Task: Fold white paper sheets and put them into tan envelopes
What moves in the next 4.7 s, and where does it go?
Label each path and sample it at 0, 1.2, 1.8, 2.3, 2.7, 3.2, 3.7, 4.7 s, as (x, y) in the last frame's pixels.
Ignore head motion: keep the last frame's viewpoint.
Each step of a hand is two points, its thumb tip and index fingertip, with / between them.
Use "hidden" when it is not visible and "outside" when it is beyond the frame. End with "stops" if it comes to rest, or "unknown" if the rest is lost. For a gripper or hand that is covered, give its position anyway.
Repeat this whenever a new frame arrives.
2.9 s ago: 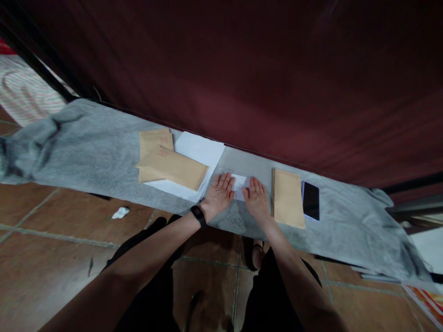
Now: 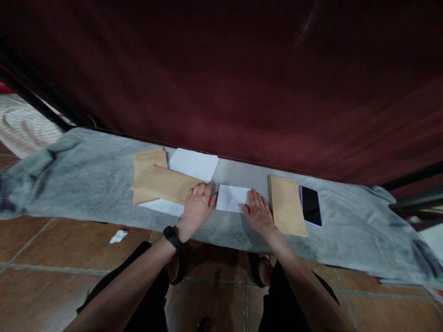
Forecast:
folded white paper: (234, 199) (234, 199) (234, 199) (234, 199) (234, 199) (234, 199) (239, 199) (254, 190)
tan envelope: (170, 185) (200, 188) (208, 195) (216, 198) (218, 198) (206, 191) (197, 193) (196, 188)
left hand: (214, 196)/(210, 185) (229, 217)/(233, 190) (222, 215)/(230, 185) (224, 214)/(234, 186) (226, 215)/(236, 186) (211, 204)/(218, 176) (202, 208)/(208, 178) (204, 203)/(209, 173)

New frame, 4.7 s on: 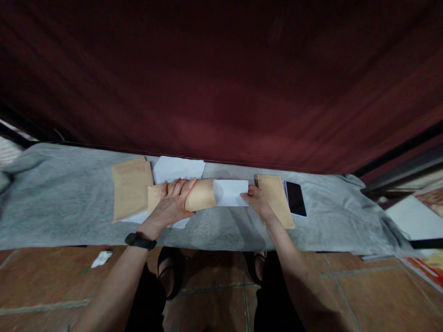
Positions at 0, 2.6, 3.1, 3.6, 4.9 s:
tan envelope: (184, 196) (218, 181) (228, 184) stops
left hand: (193, 210)/(195, 179) (225, 203)/(224, 198) (227, 201)/(221, 193) (221, 207)/(215, 191) (225, 208)/(230, 204)
right hand: (240, 195)/(244, 194) (235, 200)/(236, 196) (239, 201)/(242, 200) (241, 207)/(240, 194) (234, 208)/(229, 206)

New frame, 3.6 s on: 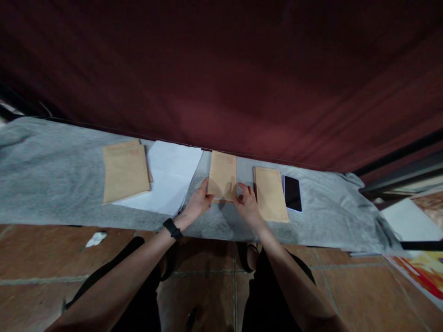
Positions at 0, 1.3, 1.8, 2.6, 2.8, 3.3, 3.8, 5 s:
left hand: (215, 196)/(211, 180) (219, 198)/(224, 194) (229, 175)/(233, 168) (232, 183)/(238, 174) (230, 190)/(236, 181) (230, 210)/(234, 195) (230, 220)/(233, 204) (229, 227)/(233, 204)
right hand: (235, 198)/(236, 185) (229, 199)/(224, 197) (233, 195)/(227, 195) (234, 195)/(229, 196) (234, 197)/(228, 199) (236, 193)/(228, 195) (223, 192)/(218, 185) (218, 172)/(221, 162)

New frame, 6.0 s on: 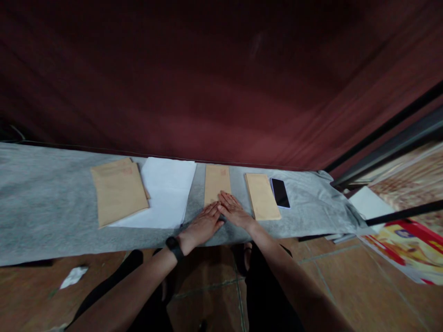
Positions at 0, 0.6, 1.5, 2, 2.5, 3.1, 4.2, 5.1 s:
left hand: (222, 223)/(223, 209) (212, 212)/(216, 209) (212, 208)/(214, 208) (218, 220)/(217, 207) (220, 222)/(213, 206) (217, 222)/(210, 207) (229, 181)/(231, 174) (224, 201)/(227, 192)
right hand: (218, 208)/(218, 197) (228, 213)/(221, 206) (225, 211)/(218, 206) (223, 217)/(217, 207) (229, 217)/(225, 206) (223, 222)/(218, 211) stops

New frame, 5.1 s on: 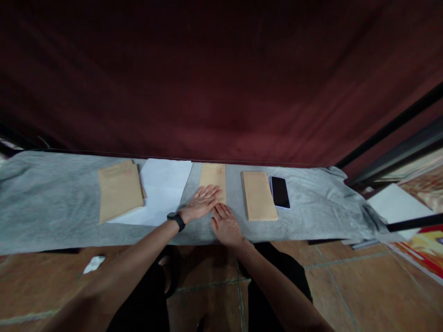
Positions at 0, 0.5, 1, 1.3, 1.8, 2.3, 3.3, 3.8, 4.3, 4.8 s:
tan envelope: (213, 184) (212, 186) (211, 185) (212, 181) (253, 178) (258, 194) stops
left hand: (216, 201)/(221, 191) (208, 215)/(206, 201) (199, 207)/(200, 191) (203, 203)/(204, 190) (207, 207)/(210, 204) (208, 211)/(211, 207) (202, 210)/(208, 207) (188, 202)/(193, 197) (173, 208)/(167, 198) (179, 207)/(169, 199)
right hand: (212, 220)/(211, 208) (214, 217)/(211, 206) (210, 213)/(210, 203) (214, 209)/(212, 200) (254, 198)/(259, 209) (260, 211)/(263, 218) (260, 217)/(260, 222) (256, 219)/(255, 224) (207, 212)/(209, 212) (195, 206)/(194, 207)

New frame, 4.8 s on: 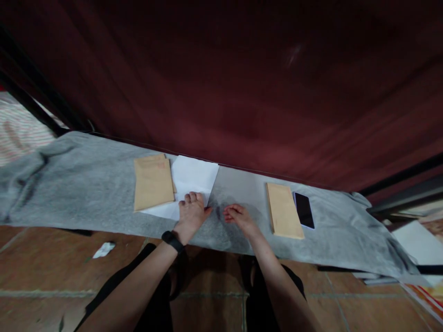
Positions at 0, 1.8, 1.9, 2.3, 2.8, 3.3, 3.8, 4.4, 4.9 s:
white paper sheet: (192, 186) (233, 205) (235, 205) stops
left hand: (208, 208)/(199, 198) (223, 201)/(220, 189) (227, 205)/(226, 193) (235, 210)/(233, 198) (231, 212)/(233, 197) (226, 212)/(224, 196) (233, 225)/(238, 208) (229, 224)/(228, 208) (230, 219)/(229, 203)
right hand: (225, 210)/(226, 211) (250, 197)/(249, 197) (251, 198)/(250, 197) (255, 195)/(260, 187) (234, 209)/(237, 198) (243, 215)/(250, 202) (235, 222)/(236, 207) (240, 226)/(247, 210) (249, 217)/(254, 206)

